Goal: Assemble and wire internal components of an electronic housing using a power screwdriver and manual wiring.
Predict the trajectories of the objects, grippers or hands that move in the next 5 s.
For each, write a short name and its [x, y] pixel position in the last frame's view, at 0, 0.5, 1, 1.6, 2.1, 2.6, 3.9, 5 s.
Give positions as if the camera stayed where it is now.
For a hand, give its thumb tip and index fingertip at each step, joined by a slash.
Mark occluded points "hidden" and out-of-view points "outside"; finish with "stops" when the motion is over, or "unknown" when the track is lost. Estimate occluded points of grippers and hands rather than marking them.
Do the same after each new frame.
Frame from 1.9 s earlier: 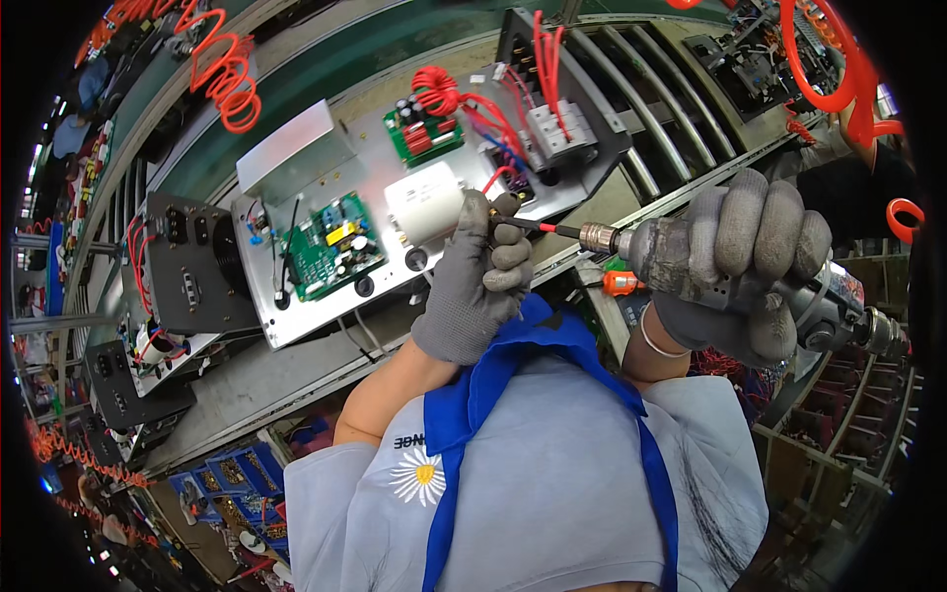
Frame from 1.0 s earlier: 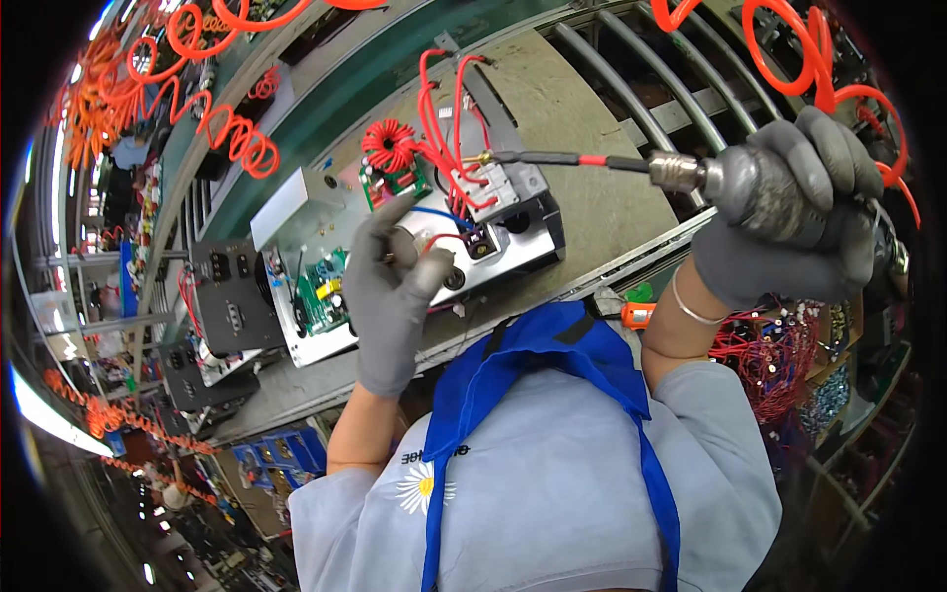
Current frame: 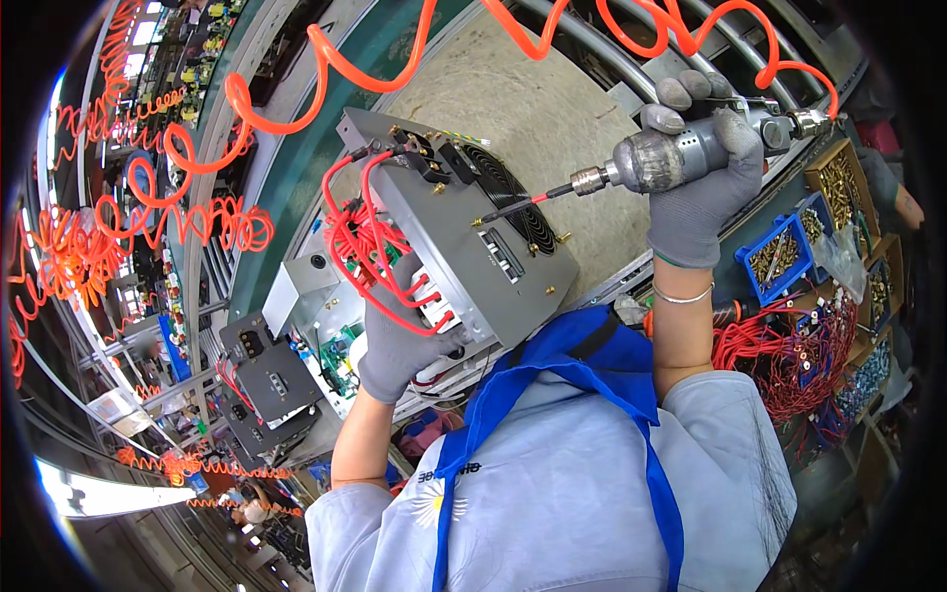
grey pneumatic screwdriver: [678, 155] [457, 154] [415, 201] [644, 486] [675, 489] [718, 474] [602, 279] [642, 106]
small brass screw: hidden hidden hidden hidden [530, 314] [466, 428] hidden [513, 296]
left hand: [478, 326]/[433, 249] [497, 318]/[464, 258] [496, 314]/[458, 260] [475, 367]/[518, 354] [474, 355]/[526, 346] [420, 406]/[488, 353] [498, 299]/[447, 248] [446, 316]/[400, 277]
right hand: [730, 127]/[708, 83] [680, 49]/[659, 31] [674, 47]/[645, 29] [833, 440]/[851, 377] [790, 481]/[827, 446] [869, 375]/[881, 320] [740, 138]/[719, 111] [670, 52]/[649, 33]

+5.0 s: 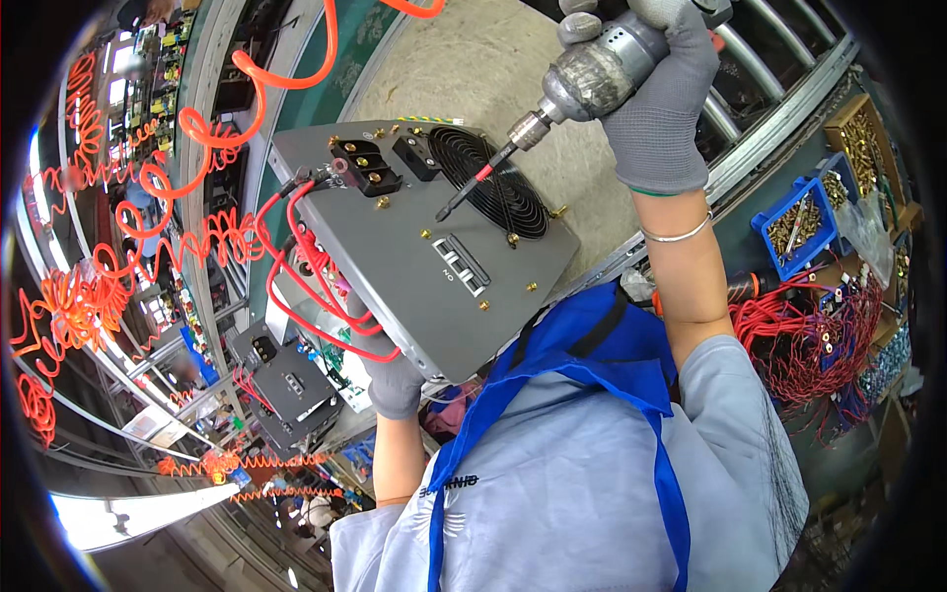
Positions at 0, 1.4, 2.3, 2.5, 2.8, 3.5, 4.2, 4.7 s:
grey pneumatic screwdriver: [607, 71] [561, 89] [614, 195] [616, 201] [621, 214] stops
long red wire attached to the housing: [399, 357] [399, 357] [399, 357] [399, 357] [400, 354] [381, 381] [383, 350] [381, 323]
left hand: [430, 319]/[380, 283] [444, 314]/[392, 266] [384, 395]/[350, 394] [395, 391]/[362, 389] [462, 383]/[401, 361] [371, 384]/[362, 377] [373, 359]/[351, 349] [365, 355]/[340, 343]
right hand: outside [663, 9]/outside [616, 139]/[618, 116] [621, 146]/[619, 119] [638, 119]/[647, 64] [404, 384]/[391, 372] [352, 313]/[378, 299] [368, 333]/[367, 318]

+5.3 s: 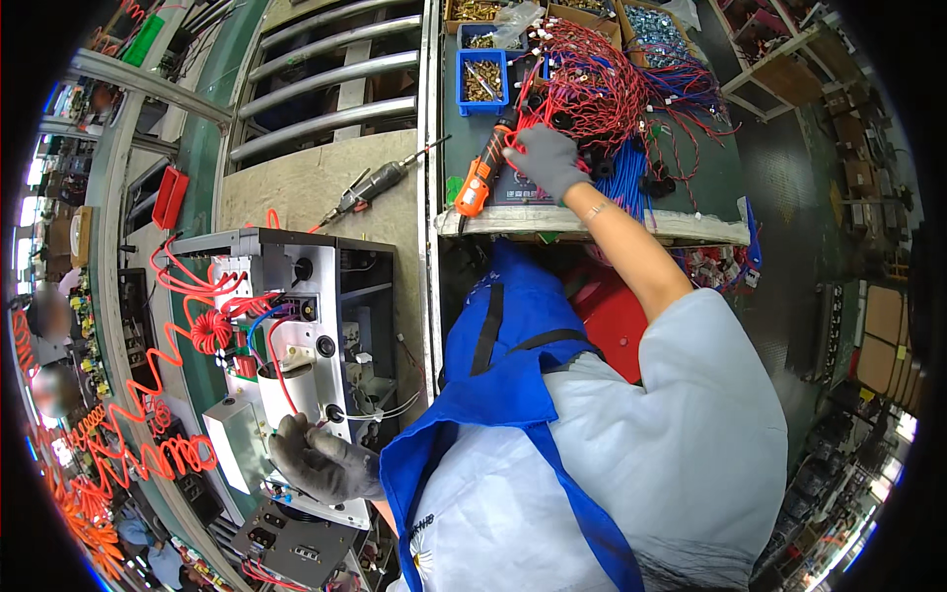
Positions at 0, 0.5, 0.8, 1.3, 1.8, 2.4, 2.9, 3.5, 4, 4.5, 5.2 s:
long red wire attached to the housing: [277, 366] [275, 354] [273, 351] [275, 358] [280, 371] [296, 387] stops
red wire with pink-sleeved terminals: [513, 141] [596, 77] [669, 110] [683, 135] [697, 162] [374, 298] [323, 423] [257, 421] [306, 408] [354, 404] [319, 374]
blue wire with pink-sleeved terminals: hidden hidden hidden hidden [702, 170] [380, 312] [278, 369] [234, 401] [310, 393] [359, 391] [353, 404]
left hand: [305, 437]/[265, 439] [300, 429]/[267, 420] [306, 418]/[273, 409] [332, 403]/[300, 390] [341, 405]/[317, 389] [374, 378]/[323, 324] [351, 449]/[333, 439] [320, 386]/[300, 387] [333, 371]/[319, 369] [339, 421]/[324, 413] [303, 415]/[299, 417]
right hand: [512, 153]/[522, 147] [603, 73]/[600, 84] [653, 143]/[661, 141] [633, 191]/[639, 191] [698, 152]/[698, 159] [433, 356]/[452, 342] [307, 399]/[308, 388] [264, 445]/[272, 420] [312, 360]/[293, 364] [352, 358]/[340, 369] [358, 414]/[338, 407]

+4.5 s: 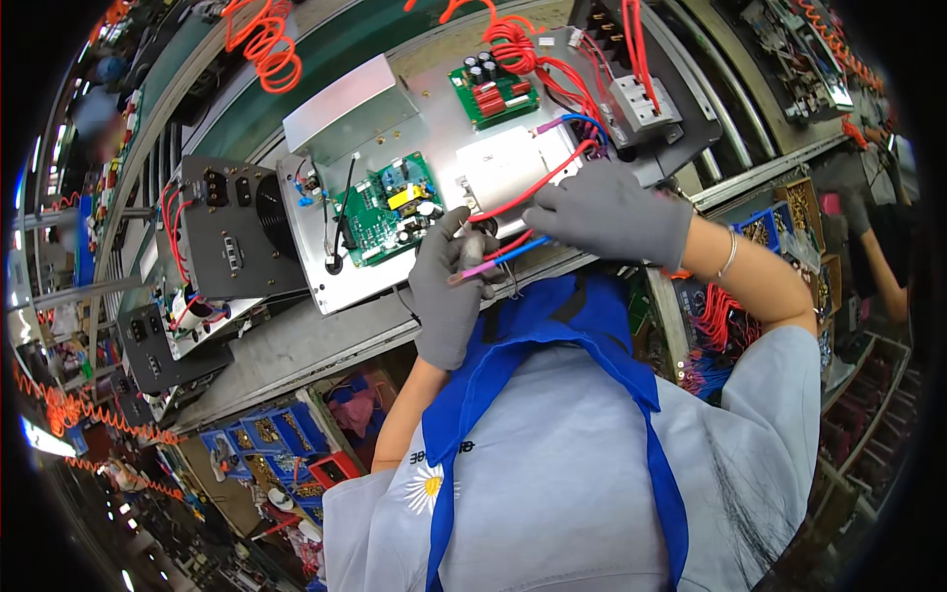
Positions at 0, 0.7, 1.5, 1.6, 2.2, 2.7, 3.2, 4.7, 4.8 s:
red wire with pink-sleeved terminals: [507, 247] [544, 205] [562, 209] [567, 207] [593, 197] hidden hidden hidden hidden
blue wire with pink-sleeved terminals: [525, 247] [518, 250] [549, 274] [549, 276] [589, 261] [512, 200] hidden hidden hidden
left hand: [480, 237]/[467, 211] [491, 200]/[479, 192] [434, 269]/[427, 261] [432, 285]/[426, 278] [495, 218]/[484, 200] [469, 192]/[451, 163] [297, 380]/[282, 380] [332, 522]/[329, 521] [336, 533]/[331, 531]
right hand: [562, 229]/[543, 219] [503, 258]/[503, 233] [575, 259]/[544, 246] [575, 261]/[543, 248] [612, 248]/[582, 239] [511, 222]/[504, 200] [534, 197]/[543, 171] [494, 169]/[498, 144] [478, 166]/[480, 142]

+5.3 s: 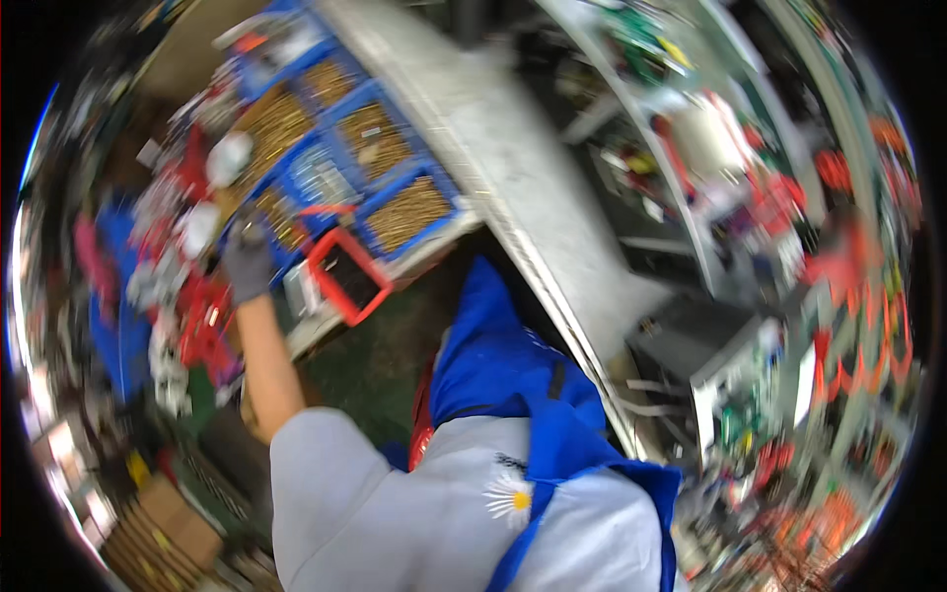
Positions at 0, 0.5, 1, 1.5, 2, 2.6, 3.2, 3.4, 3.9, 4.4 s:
long red wire attached to the housing: [726, 489] [726, 489] [726, 489] [724, 483] [738, 480] [754, 476] [749, 481] [747, 479] [748, 472] [750, 462]
blue wire with pink-sleeved terminals: hidden [710, 478] [702, 480] [700, 480] [719, 484] [765, 444] [753, 448] [753, 444] [755, 438] [758, 434]
left hand: [238, 228]/[246, 211] [624, 337]/[617, 330] [716, 467]/[718, 457] [709, 459]/[710, 448] [716, 462]/[720, 453] [728, 453]/[728, 442] [730, 450]/[730, 437] [730, 453]/[731, 439] [726, 450]/[732, 435] [736, 448]/[729, 440]
right hand: [709, 472]/[713, 472] [708, 465]/[703, 467] [698, 481]/[699, 474] [696, 484]/[698, 478] [713, 497]/[727, 487] [756, 459]/[760, 452] [746, 463]/[754, 451] [745, 461]/[752, 449] [749, 451]/[756, 445] [750, 452]/[758, 443]

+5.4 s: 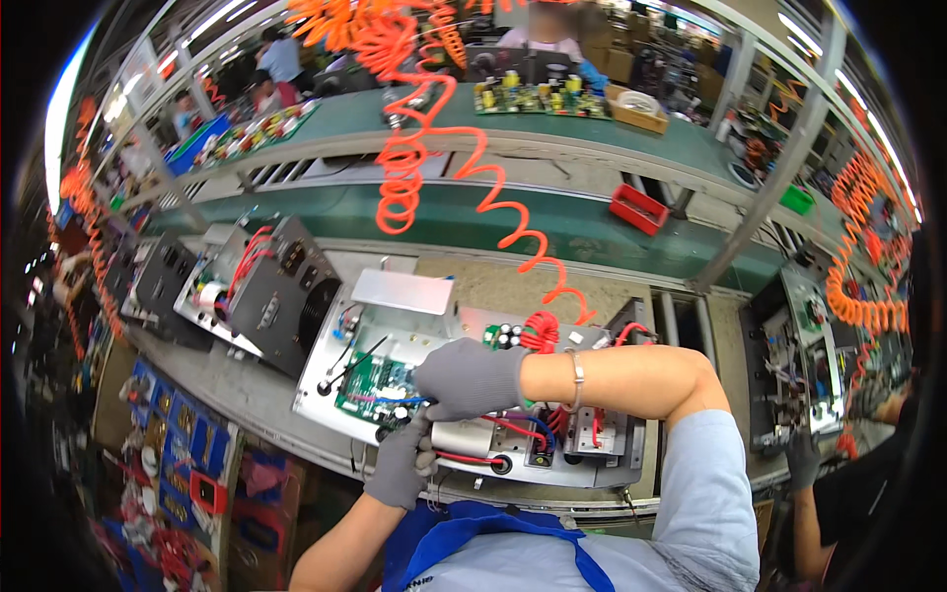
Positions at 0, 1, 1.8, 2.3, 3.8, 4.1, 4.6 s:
blue wire with pink-sleeved terminals: [408, 400] [416, 395] [435, 402] [458, 311] [517, 433] stops
left hand: [420, 409]/[425, 430] [429, 412]/[433, 432] [430, 414]/[434, 439] [432, 394]/[442, 405] [512, 467]/[515, 480] [509, 467]/[501, 479] [492, 484]/[489, 482]
right hand: [435, 416]/[449, 395] [439, 411]/[458, 391] [442, 408]/[460, 389] [453, 261]/[457, 276] [499, 444]/[505, 433] stops

